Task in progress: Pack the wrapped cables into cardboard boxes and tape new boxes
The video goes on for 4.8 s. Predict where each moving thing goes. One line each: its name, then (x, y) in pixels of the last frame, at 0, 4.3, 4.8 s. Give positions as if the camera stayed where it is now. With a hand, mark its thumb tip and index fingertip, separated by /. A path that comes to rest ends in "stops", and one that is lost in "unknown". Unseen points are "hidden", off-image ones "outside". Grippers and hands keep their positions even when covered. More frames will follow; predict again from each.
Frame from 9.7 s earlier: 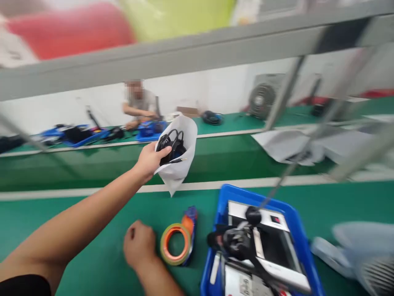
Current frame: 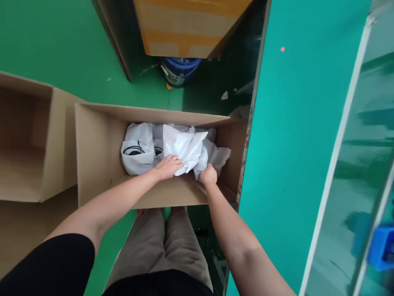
left hand: (173, 171)/(179, 171) outside unknown

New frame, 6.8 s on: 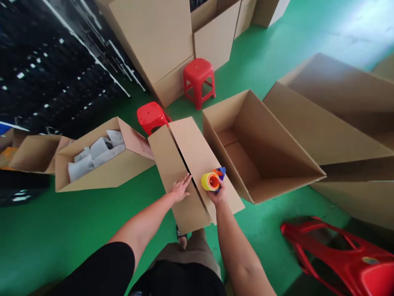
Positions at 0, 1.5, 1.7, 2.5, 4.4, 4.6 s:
orange and blue tape dispenser: (213, 179) hidden (225, 216) hidden hidden (173, 120)
large cardboard box with flaps: (190, 173) (181, 154) (182, 155) (176, 153) stops
left hand: (188, 195)/(191, 176) (184, 154)/(187, 144) (183, 153)/(186, 143) (184, 154)/(189, 145) (188, 154)/(195, 149) (187, 154)/(195, 149)

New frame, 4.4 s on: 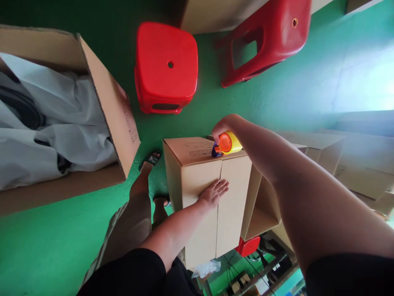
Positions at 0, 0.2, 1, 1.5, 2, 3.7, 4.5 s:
orange and blue tape dispenser: hidden (227, 145) (223, 171) (220, 168) (215, 209) (215, 232) (224, 235)
large cardboard box with flaps: (209, 197) (207, 197) (206, 206) (212, 213) (210, 203) (217, 206) hidden
left hand: (219, 198)/(227, 191) (219, 197)/(227, 191) (215, 193)/(221, 187) (210, 158)/(208, 149) (212, 153)/(204, 144) (204, 224)/(222, 213) unknown

